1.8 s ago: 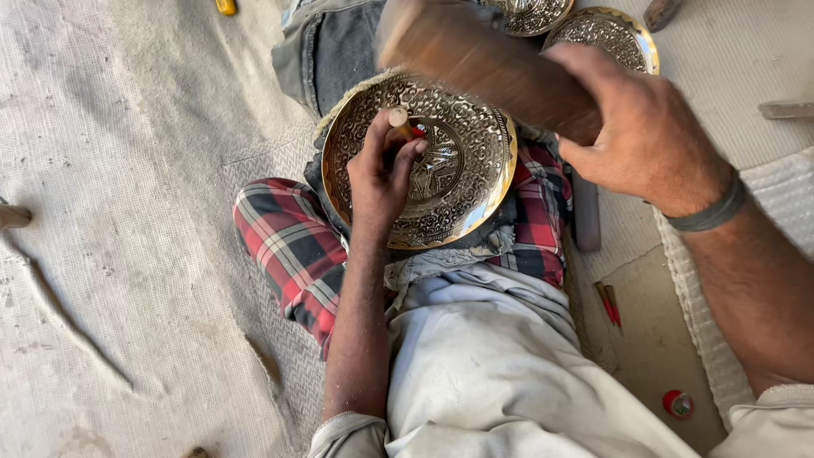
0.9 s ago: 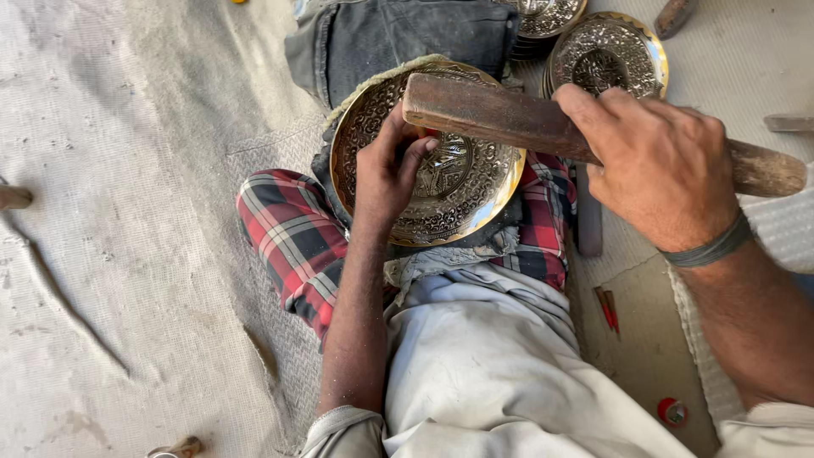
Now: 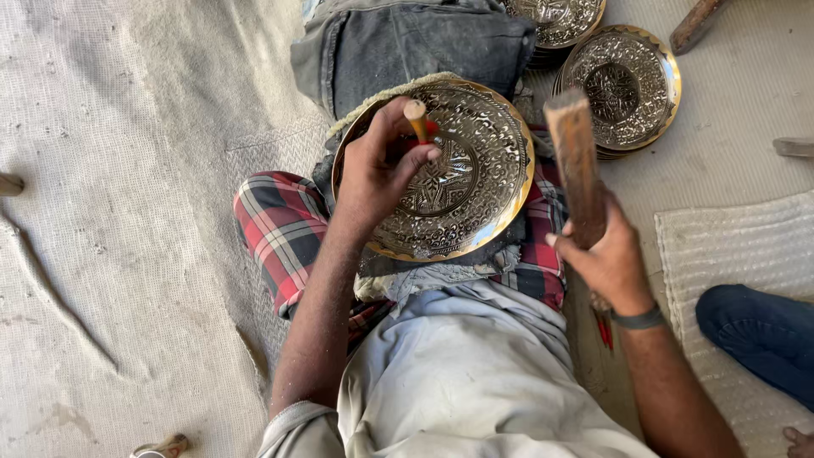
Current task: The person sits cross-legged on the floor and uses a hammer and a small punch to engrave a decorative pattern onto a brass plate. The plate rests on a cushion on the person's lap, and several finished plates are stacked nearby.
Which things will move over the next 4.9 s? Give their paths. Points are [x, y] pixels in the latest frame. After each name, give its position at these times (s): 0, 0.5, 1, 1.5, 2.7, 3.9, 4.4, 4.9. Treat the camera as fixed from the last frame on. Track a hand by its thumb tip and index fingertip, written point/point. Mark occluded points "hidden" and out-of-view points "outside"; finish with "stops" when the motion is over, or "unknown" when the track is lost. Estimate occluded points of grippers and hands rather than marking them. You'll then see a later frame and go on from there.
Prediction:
wooden mallet bar: [585, 197] [573, 163] [576, 126] [582, 127] [586, 122] [586, 149] [655, 104] [619, 107]
orange-handled punch: [421, 127] [436, 132] stops
left hand: [435, 152]/[413, 101] [443, 156]/[438, 106] [442, 156]/[433, 103] [440, 157]/[433, 104] [441, 159]/[439, 104] [437, 157]/[428, 103] stops
right hand: [555, 237]/[581, 192] [566, 194]/[592, 142] [579, 164]/[590, 97] [594, 174]/[604, 113] [575, 169]/[594, 136] [586, 180]/[598, 109] [583, 138]/[613, 103] [576, 158]/[596, 102]

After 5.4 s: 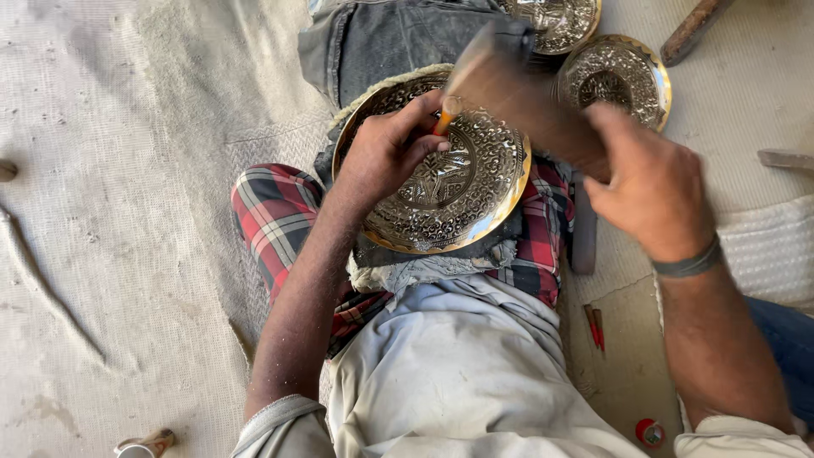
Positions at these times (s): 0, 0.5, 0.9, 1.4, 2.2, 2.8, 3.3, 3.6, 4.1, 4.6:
wooden mallet bar: [572, 134] [579, 127] [583, 140] [583, 139] [560, 130] [565, 82] [586, 102] [566, 97] [564, 88] [572, 106]
orange-handled punch: [443, 121] [445, 118] [444, 119] [445, 120] [413, 113] [411, 111] [415, 118] [413, 121] [417, 111] [423, 112]
left hand: [447, 145]/[443, 93] [449, 142]/[445, 87] [449, 142]/[449, 88] [448, 144]/[450, 87] [431, 127]/[403, 89] [423, 123]/[401, 91] [433, 126]/[407, 91] [431, 123]/[412, 109] [433, 126]/[409, 89] [438, 130]/[417, 93]
right hand: [580, 163]/[597, 108] [582, 168]/[605, 101] [584, 161]/[603, 105] [584, 167]/[605, 112] [574, 160]/[571, 91] [579, 124]/[558, 27] [585, 121]/[564, 39] [566, 128]/[544, 51] [618, 117]/[585, 64] [594, 129]/[571, 66]

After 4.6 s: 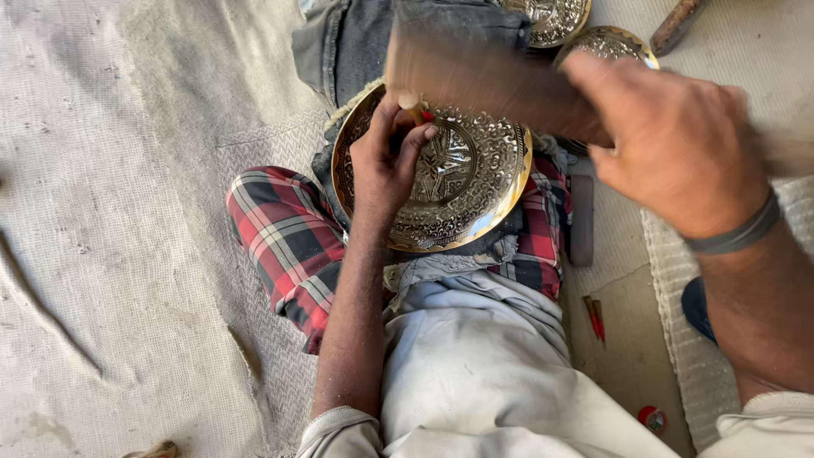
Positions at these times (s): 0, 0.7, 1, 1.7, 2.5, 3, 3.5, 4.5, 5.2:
wooden mallet bar: [566, 104] [587, 74] [573, 106] [608, 87] [515, 166] [589, 122] [580, 218] [565, 243] hidden
orange-handled punch: [415, 112] [417, 112] [423, 116] [420, 116] [253, 98] [319, 108] [335, 131] [380, 103] [346, 99]
engraved brass plate: [431, 162] [431, 162] [431, 162] [431, 162] [425, 179] [424, 182] [432, 176] [429, 184] [420, 188]
pale frayed rope: [362, 92] [362, 92] [362, 92] [362, 92] [362, 92] [362, 92] [362, 92] [516, 169] [413, 97]
left hand: [431, 130]/[409, 93] [432, 130]/[410, 87] [434, 133]/[417, 98] [432, 134]/[412, 91] [277, 100]/[232, 85] [324, 121]/[317, 93] [345, 145]/[337, 127] [389, 141]/[372, 114] [369, 127]/[353, 107]
right hand: [589, 127]/[565, 64] [591, 140]/[594, 49] [579, 121]/[577, 63] [566, 139]/[593, 68] [502, 209]/[530, 166] [560, 168]/[572, 131] [563, 195]/[573, 174] [538, 201]/[530, 165] [449, 103]/[459, 96]

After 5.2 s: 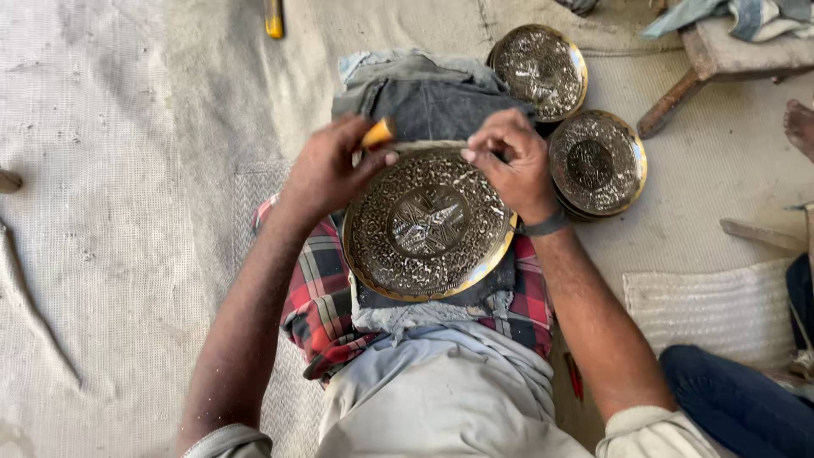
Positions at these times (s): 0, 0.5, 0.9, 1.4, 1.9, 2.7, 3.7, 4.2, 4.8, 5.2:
wooden mallet bar: hidden hidden hidden hidden hidden [648, 233] [602, 172] [623, 159] [606, 179] [599, 192]
orange-handled punch: [371, 137] [372, 138] [386, 149] [364, 155] [410, 168] [467, 163] stops
engraved brass plate: [430, 221] [423, 215] [434, 215] [430, 218] [433, 202] stops
pale frayed rope: [432, 145] [447, 137] [432, 135] [428, 156] [445, 140] [485, 140] stops
left hand: [389, 163]/[376, 145] [394, 149]/[381, 134] [398, 156]/[383, 142] [393, 165]/[371, 147] [419, 183]/[419, 156] [471, 184]/[470, 140] [470, 178]/[468, 134] [469, 179]/[469, 137] [470, 177]/[471, 133] [469, 180]/[472, 143]
right hand: [463, 149]/[472, 144] [459, 159]/[470, 151] [448, 145]/[451, 128] [464, 151]/[470, 149] [566, 216]/[572, 206] [609, 260]/[641, 241] [617, 199]/[635, 147] [619, 212]/[632, 156] [596, 214]/[616, 157] [600, 213]/[619, 151]

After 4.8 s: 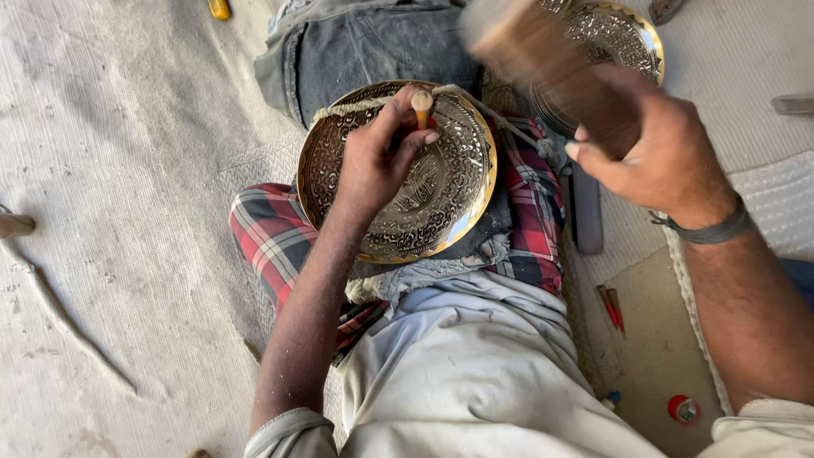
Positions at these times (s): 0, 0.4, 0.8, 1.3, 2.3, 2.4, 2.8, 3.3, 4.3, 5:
wooden mallet bar: [585, 102] [576, 120] [577, 95] [589, 111] [567, 104] [578, 127] [578, 99] [570, 105] [582, 97] [553, 140]
right hand: [577, 146]/[585, 73] [580, 145]/[582, 64] [587, 137]/[586, 87] [592, 129]/[601, 82] [593, 135]/[609, 70] [579, 149]/[593, 84] [589, 129]/[606, 89] [589, 135]/[604, 75] [573, 139]/[597, 110] [565, 179]/[581, 123]

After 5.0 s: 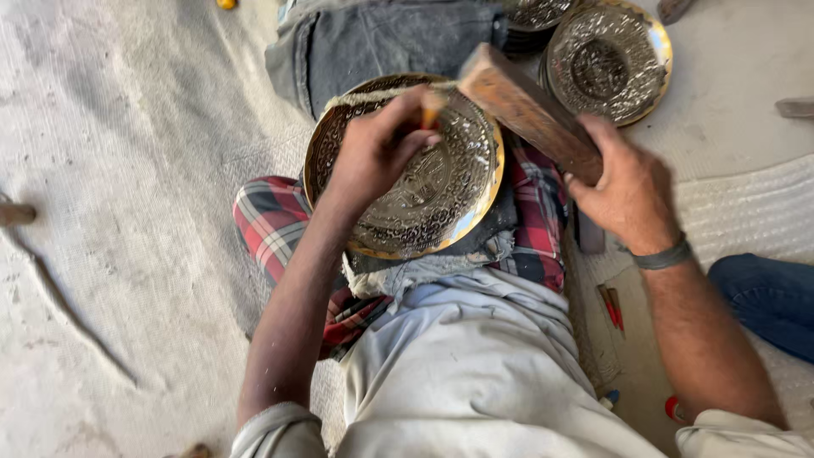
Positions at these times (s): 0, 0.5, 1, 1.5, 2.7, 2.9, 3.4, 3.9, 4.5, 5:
wooden mallet bar: [560, 140] [580, 247] [570, 246] [585, 237] [610, 83] [602, 74] [582, 124] [582, 105] [576, 131] [608, 112]
orange-handled punch: [430, 114] [318, 375] hidden hidden [435, 120] [435, 115] [436, 120] stops
left hand: [438, 139]/[429, 88] [334, 241]/[313, 212] [324, 294]/[309, 262] [364, 303]/[361, 265] [442, 144]/[435, 91] [442, 143]/[432, 92] [441, 146]/[438, 94] [439, 146]/[439, 93] [441, 150]/[443, 94] [445, 151]/[447, 103]
right hand: [570, 180]/[588, 123] [578, 248]/[575, 234] [563, 259]/[570, 234] [570, 254]/[590, 225] [574, 138]/[591, 79] [578, 134]/[605, 72] [601, 153]/[600, 92] [597, 156]/[615, 84] [593, 168]/[593, 104] [569, 161]/[596, 93]

